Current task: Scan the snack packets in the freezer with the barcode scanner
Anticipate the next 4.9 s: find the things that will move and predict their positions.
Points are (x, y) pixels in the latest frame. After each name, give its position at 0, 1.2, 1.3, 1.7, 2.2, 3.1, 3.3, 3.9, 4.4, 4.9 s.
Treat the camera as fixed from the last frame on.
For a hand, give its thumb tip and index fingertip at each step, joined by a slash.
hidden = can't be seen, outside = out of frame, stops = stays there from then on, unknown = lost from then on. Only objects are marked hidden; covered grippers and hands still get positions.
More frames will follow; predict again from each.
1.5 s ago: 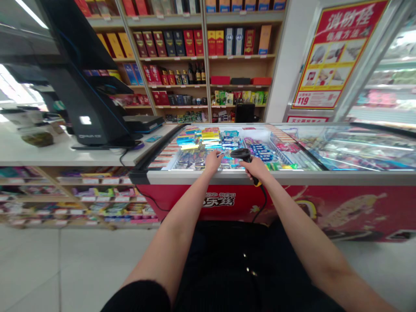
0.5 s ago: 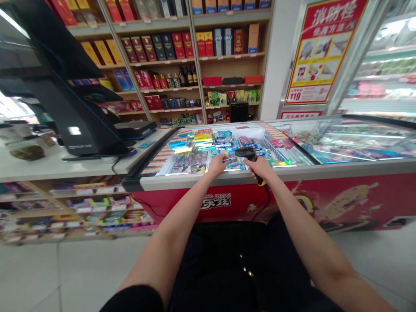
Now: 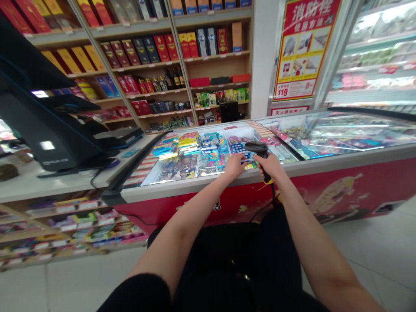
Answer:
black handheld barcode scanner: (259, 152) (239, 160) (239, 159) (237, 160) (235, 160) (231, 161) (230, 160) (229, 160) (230, 160) (246, 156)
dark blue snack packet: (246, 160) (234, 141) (234, 141) (234, 141) (234, 141) hidden hidden hidden hidden hidden
dark blue snack packet: hidden hidden hidden hidden hidden (210, 157) (209, 157) (208, 157) (208, 157) (229, 161)
right hand: (253, 157)/(258, 160) (233, 166)/(239, 167) (233, 166)/(238, 167) (232, 166)/(237, 167) (229, 166)/(234, 168) (227, 167)/(231, 168) (226, 167)/(230, 168) (224, 167)/(229, 169) (224, 167)/(230, 169) (240, 161)/(245, 164)

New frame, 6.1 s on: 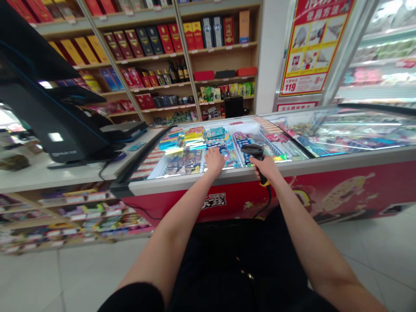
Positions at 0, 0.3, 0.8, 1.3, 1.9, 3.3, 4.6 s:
black handheld barcode scanner: (255, 153) (244, 155) (238, 155) (238, 156) stops
left hand: (223, 156)/(221, 151) (214, 159)/(214, 155) (214, 160)/(213, 156) (212, 160)/(214, 156) (221, 163)/(217, 162) (218, 159)/(213, 156) (216, 158)/(214, 155)
right hand: (249, 159)/(254, 161) (239, 161)/(243, 163) (232, 163)/(238, 164) (233, 163)/(238, 165) stops

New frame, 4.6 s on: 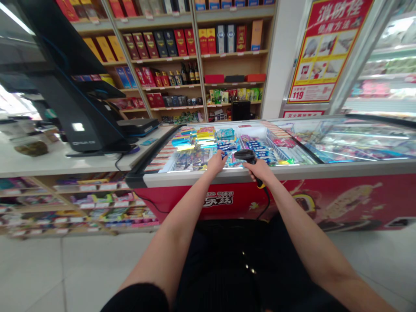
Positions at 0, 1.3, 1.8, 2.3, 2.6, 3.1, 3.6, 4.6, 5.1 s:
black handheld barcode scanner: (248, 158) (283, 155) (265, 154) (250, 154) (245, 154) (244, 154) (244, 154) (278, 149) (283, 152)
dark blue snack packet: (226, 155) (258, 147) hidden hidden hidden hidden hidden hidden hidden
dark blue snack packet: hidden (227, 151) (227, 151) (226, 151) (226, 152) (226, 152) (226, 152) (255, 142) (261, 143)
left hand: (226, 157)/(224, 154) (255, 144)/(252, 143) (229, 146)/(227, 145) (223, 156)/(224, 151) (224, 155)/(222, 152) (223, 155)/(223, 153) (223, 155)/(223, 153) (254, 144)/(253, 140) (259, 143)/(259, 140)
right hand: (243, 164)/(248, 166) (275, 160)/(280, 163) (258, 160)/(264, 162) (243, 160)/(248, 162) (239, 160)/(244, 161) (238, 160)/(243, 162) (238, 160)/(244, 163) (270, 154)/(276, 157) (276, 157)/(281, 160)

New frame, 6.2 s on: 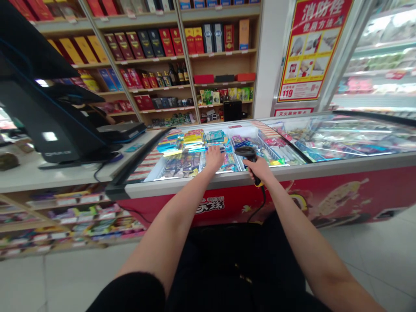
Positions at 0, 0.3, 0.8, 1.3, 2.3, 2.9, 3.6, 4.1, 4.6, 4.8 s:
black handheld barcode scanner: (250, 155) (237, 157) (229, 159) (229, 160) (228, 159) (234, 158) (268, 151) (270, 154) (253, 155) (246, 155)
dark blue snack packet: (216, 155) (216, 155) (211, 158) (211, 157) (211, 156) (215, 155) (250, 147) (244, 147) hidden hidden
left hand: (224, 153)/(220, 148) (216, 160)/(215, 157) (210, 159)/(211, 159) (210, 158)/(209, 156) (210, 158)/(210, 156) (214, 156)/(214, 154) (248, 148)/(248, 145) (235, 139)/(228, 139) (224, 150)/(217, 150) (221, 153)/(213, 150)
right hand: (242, 161)/(248, 163) (230, 163)/(236, 164) (223, 166)/(228, 167) (224, 166)/(229, 167) (225, 167)/(229, 168) (229, 164)/(233, 166) (261, 157)/(266, 159) (264, 160)/(268, 162) (247, 162)/(252, 164) (240, 162)/(245, 164)

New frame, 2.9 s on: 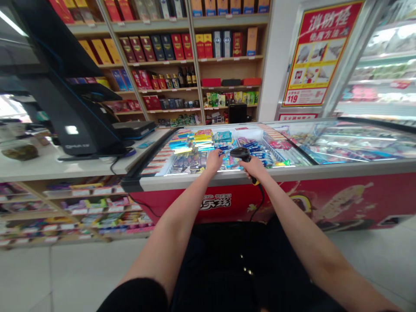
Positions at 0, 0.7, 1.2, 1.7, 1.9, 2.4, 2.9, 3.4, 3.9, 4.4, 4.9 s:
black handheld barcode scanner: (243, 156) (276, 151) (278, 153) (262, 154) (255, 154) (244, 155) (244, 155) (242, 156) (242, 156) (254, 154) (271, 154)
dark blue snack packet: (223, 153) (257, 147) (251, 147) hidden hidden hidden hidden hidden hidden hidden hidden
dark blue snack packet: hidden hidden hidden hidden (224, 153) (220, 154) (223, 154) (221, 155) (222, 154) (233, 150) (254, 149)
left hand: (223, 155)/(223, 152) (255, 148)/(256, 145) (243, 139)/(236, 139) (232, 149)/(225, 150) (229, 152)/(221, 149) (217, 153)/(216, 151) (221, 154)/(220, 152) (220, 154)/(219, 152) (220, 154)/(219, 152) (234, 150)/(233, 149) (254, 148)/(253, 146)
right hand: (238, 162)/(242, 164) (269, 156)/(273, 158) (271, 159)/(276, 162) (256, 160)/(260, 162) (249, 160)/(253, 162) (238, 161)/(243, 162) (238, 161)/(243, 163) (237, 162)/(241, 163) (238, 163)/(242, 164) (248, 161)/(253, 162) (265, 160)/(270, 162)

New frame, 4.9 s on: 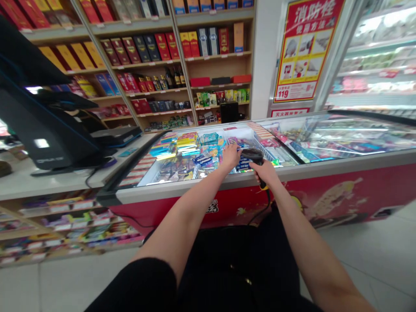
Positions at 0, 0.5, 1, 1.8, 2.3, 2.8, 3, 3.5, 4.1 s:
black handheld barcode scanner: (255, 157) (260, 159) (249, 159) (231, 161) (229, 161) stops
left hand: (239, 151)/(239, 149) (242, 152)/(239, 150) (229, 155)/(226, 154) (208, 165)/(207, 163) (211, 163)/(209, 159) (209, 161)/(209, 158) (210, 162)/(208, 158) (209, 160)/(207, 159) (206, 161)/(205, 156)
right hand: (249, 164)/(253, 166) (253, 165)/(258, 167) (243, 165)/(248, 167) (227, 169)/(231, 170) (224, 168)/(229, 170) stops

